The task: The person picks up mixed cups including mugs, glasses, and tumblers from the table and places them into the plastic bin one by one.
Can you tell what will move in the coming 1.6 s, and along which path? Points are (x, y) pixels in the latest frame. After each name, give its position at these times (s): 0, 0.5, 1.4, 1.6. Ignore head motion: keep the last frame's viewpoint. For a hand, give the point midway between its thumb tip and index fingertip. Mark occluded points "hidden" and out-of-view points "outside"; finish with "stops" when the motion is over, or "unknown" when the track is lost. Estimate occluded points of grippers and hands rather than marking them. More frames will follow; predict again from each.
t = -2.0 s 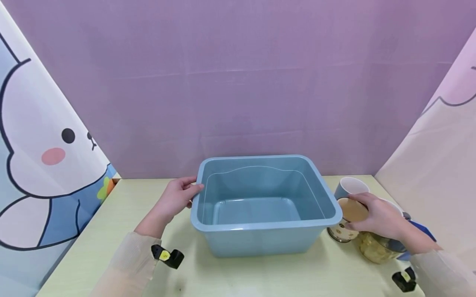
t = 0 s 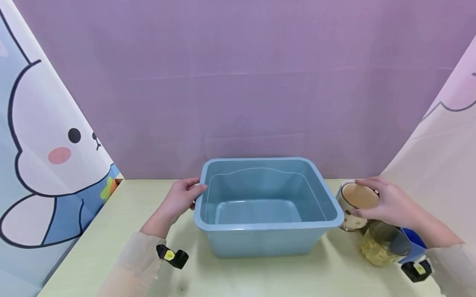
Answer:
cream patterned ceramic mug: (356, 206) (357, 199) (360, 190) (359, 188)
right hand: (352, 197) (355, 189) (358, 179) (358, 177)

